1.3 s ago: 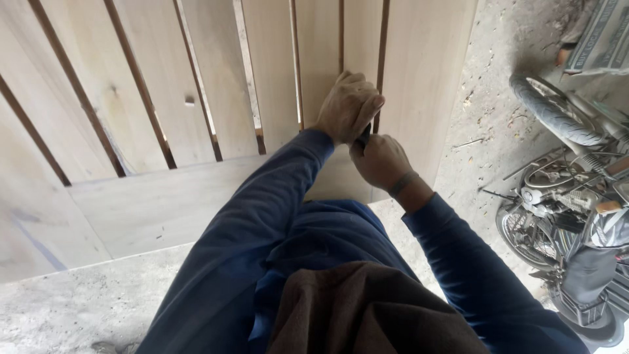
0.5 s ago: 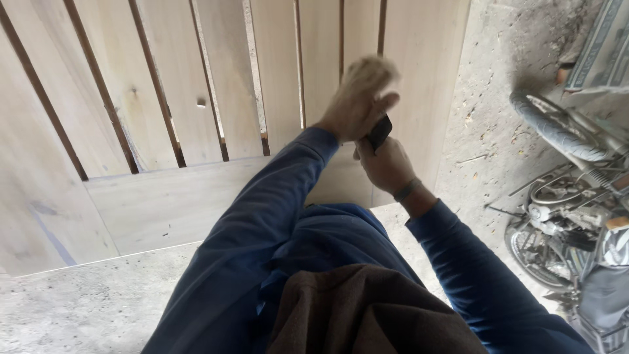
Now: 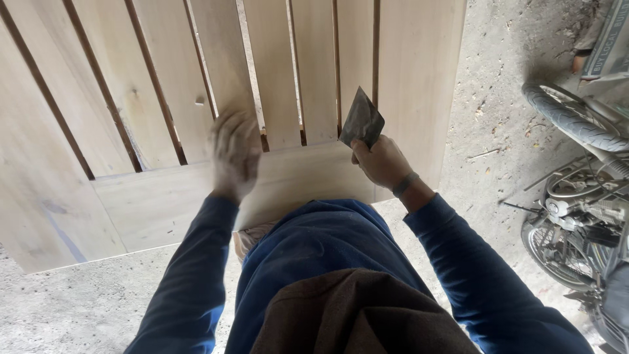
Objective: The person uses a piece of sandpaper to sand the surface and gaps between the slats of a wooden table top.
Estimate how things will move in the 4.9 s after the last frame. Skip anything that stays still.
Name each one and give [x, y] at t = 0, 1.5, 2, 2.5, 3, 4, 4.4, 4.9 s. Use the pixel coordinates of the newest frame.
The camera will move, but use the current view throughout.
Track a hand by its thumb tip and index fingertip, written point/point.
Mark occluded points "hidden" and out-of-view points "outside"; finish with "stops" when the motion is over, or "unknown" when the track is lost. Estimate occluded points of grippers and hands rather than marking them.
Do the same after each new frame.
dark folded sandpaper: [361, 120] [409, 118] [390, 112] [384, 118] [383, 117] [388, 112] [393, 114] [404, 108]
left hand: [258, 143]/[254, 117] [268, 157]/[263, 134] [358, 146]/[362, 111] [384, 104]/[389, 96] [382, 104]/[389, 90] [387, 98]/[391, 85] [389, 106]/[397, 88] [382, 93]/[397, 58]
right hand: [356, 140]/[359, 161] [392, 139]/[386, 158] [384, 131]/[387, 150] [379, 136]/[386, 147] [378, 132]/[384, 141] [387, 126]/[396, 137] [387, 132]/[390, 152] [399, 128]/[399, 147]

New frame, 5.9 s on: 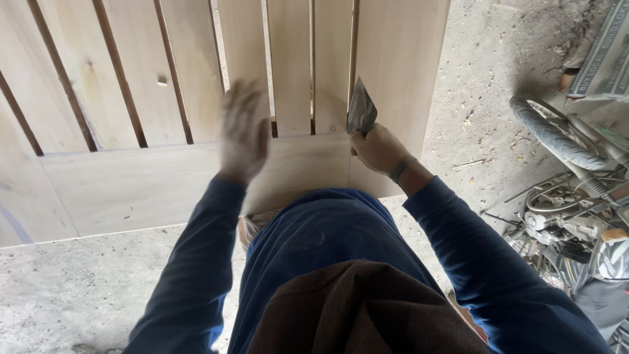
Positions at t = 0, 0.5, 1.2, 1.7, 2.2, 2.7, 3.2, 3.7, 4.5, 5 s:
dark folded sandpaper: [361, 110] [363, 117] [368, 112] [374, 109] [393, 111] [427, 135] [441, 145] [428, 177] [460, 202] [567, 144]
left hand: [266, 115]/[267, 89] [361, 108]/[365, 95] [326, 108]/[338, 78] [317, 111]/[325, 94] [319, 112]/[327, 100] [321, 189]/[340, 169] [250, 169]/[242, 137] [308, 157]/[315, 128] [326, 146]/[297, 123] [374, 156]/[348, 141]
right hand: [354, 132]/[355, 147] [356, 141]/[362, 143] [366, 129]/[373, 146] [363, 134]/[364, 150] [379, 131]/[375, 151] [410, 148]/[401, 165] [433, 148]/[411, 163] [416, 183]/[400, 191] [453, 213]/[446, 214] [563, 160]/[565, 162]

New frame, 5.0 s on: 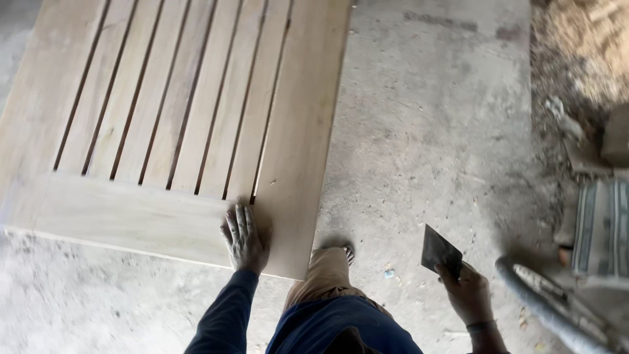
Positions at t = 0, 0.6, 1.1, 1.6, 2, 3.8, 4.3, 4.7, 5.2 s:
dark folded sandpaper: [440, 253] [337, 125] [277, 24] [247, 19] [250, 35] [258, 10] outside outside outside
left hand: [270, 227]/[246, 205] [260, 216]/[238, 196] [252, 178]/[228, 199] [295, 131]/[290, 160] [295, 130]/[289, 159] [305, 139]/[306, 154] [303, 136]/[304, 146] [294, 124]/[288, 154] [289, 105]/[282, 123]
right hand: [437, 267]/[444, 272] [355, 112]/[344, 109] [283, 16]/[282, 15] [251, 5]/[247, 4] [252, 24]/[248, 23] outside outside outside outside

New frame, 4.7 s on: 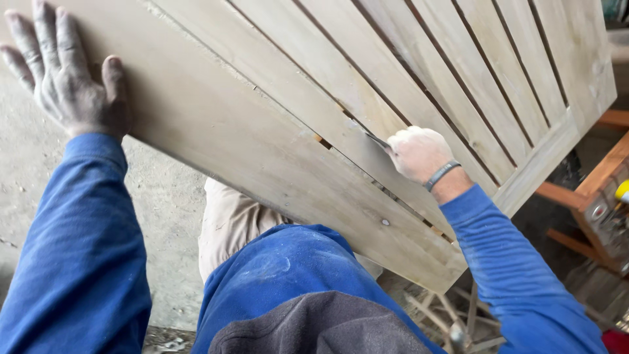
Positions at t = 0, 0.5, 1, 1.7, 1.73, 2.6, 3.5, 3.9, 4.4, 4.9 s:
dark folded sandpaper: [378, 143] [379, 130] [379, 136] [372, 131] [369, 129] [379, 131] stops
left hand: [114, 54]/[63, 11] [173, 68]/[143, 36] [368, 145]/[379, 126] [359, 133]/[370, 118] [355, 131]/[367, 115] [366, 138]/[376, 119] [362, 137]/[376, 119] [367, 143]/[379, 124] stops
right hand: [390, 150]/[399, 154] [392, 143]/[390, 136] [396, 148]/[391, 131] [384, 143]/[377, 117] [382, 141]/[375, 115] [392, 141]/[383, 115] [396, 140]/[384, 115] [400, 147]/[387, 123] [390, 145]/[379, 121] [397, 144]/[386, 122]

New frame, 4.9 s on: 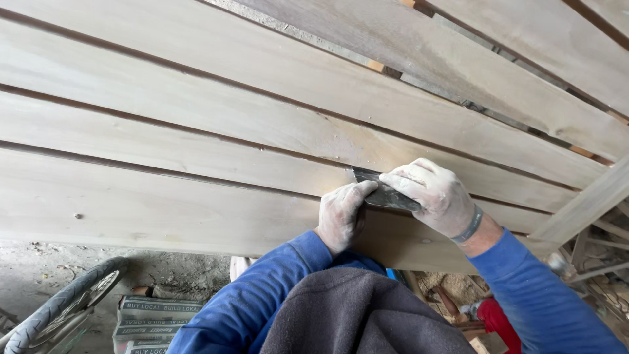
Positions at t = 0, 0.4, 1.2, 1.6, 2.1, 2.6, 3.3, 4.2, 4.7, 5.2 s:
dark folded sandpaper: [383, 192] [381, 191] [378, 191] [373, 192] [360, 192] [487, 270] [339, 337] [433, 325] [509, 307] [617, 281]
left hand: [367, 204]/[376, 186] [361, 203]/[372, 183] [361, 203]/[370, 181] [361, 204]/[366, 185] [336, 195]/[347, 179] [292, 172]/[245, 130] [446, 251]/[481, 236] [577, 222]/[574, 206] [577, 218]/[565, 215] [567, 238]/[558, 235]
right hand: [406, 199]/[385, 180] [400, 195]/[381, 174] [402, 194]/[379, 174] [393, 196]/[374, 177] [382, 194]/[366, 175] [472, 278]/[474, 271] [346, 333]/[332, 328] [437, 326]/[427, 324] [516, 306]/[503, 305] [620, 279]/[614, 279]

